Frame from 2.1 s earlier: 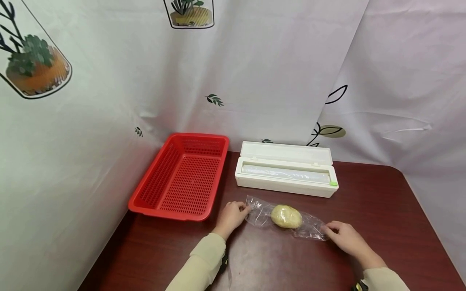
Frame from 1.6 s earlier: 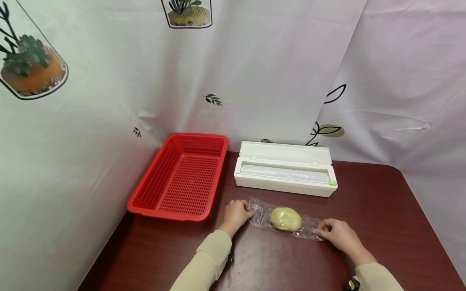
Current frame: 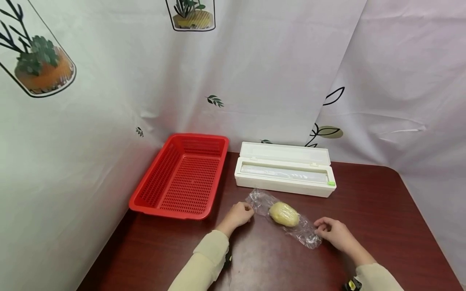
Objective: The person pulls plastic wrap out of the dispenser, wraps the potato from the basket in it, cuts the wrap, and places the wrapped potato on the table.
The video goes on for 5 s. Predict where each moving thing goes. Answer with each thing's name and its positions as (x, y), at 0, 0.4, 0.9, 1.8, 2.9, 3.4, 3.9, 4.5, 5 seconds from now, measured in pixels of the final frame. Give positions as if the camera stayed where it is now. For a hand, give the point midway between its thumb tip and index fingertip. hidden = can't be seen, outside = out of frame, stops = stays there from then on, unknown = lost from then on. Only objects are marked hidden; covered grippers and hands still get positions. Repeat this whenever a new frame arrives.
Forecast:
potato in plastic wrap: (284, 214) (284, 216) (284, 219) (285, 219) (285, 221) stops
left hand: (250, 216) (255, 206) (258, 223) (268, 215) (271, 226) (275, 251) (278, 244) (274, 226) (273, 228)
right hand: (314, 233) (305, 249) (289, 265) (289, 267) (291, 265) (294, 250) (295, 244) (294, 228) (294, 227)

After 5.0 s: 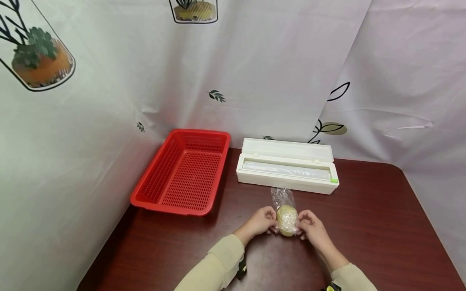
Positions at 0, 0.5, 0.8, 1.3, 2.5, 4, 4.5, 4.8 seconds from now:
left hand: (275, 225) (280, 225) (275, 220) (278, 219) (272, 194) (279, 215) stops
right hand: (295, 224) (292, 224) (294, 220) (291, 219) (289, 195) (289, 191) (289, 204) (289, 213)

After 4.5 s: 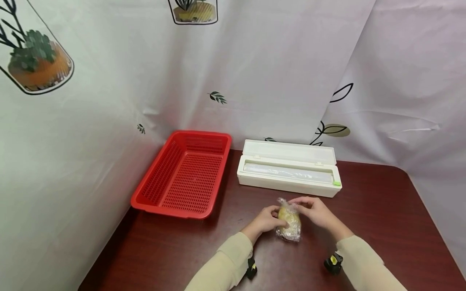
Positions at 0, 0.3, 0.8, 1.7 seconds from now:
right hand: (290, 207) (290, 217) (294, 222) (299, 227)

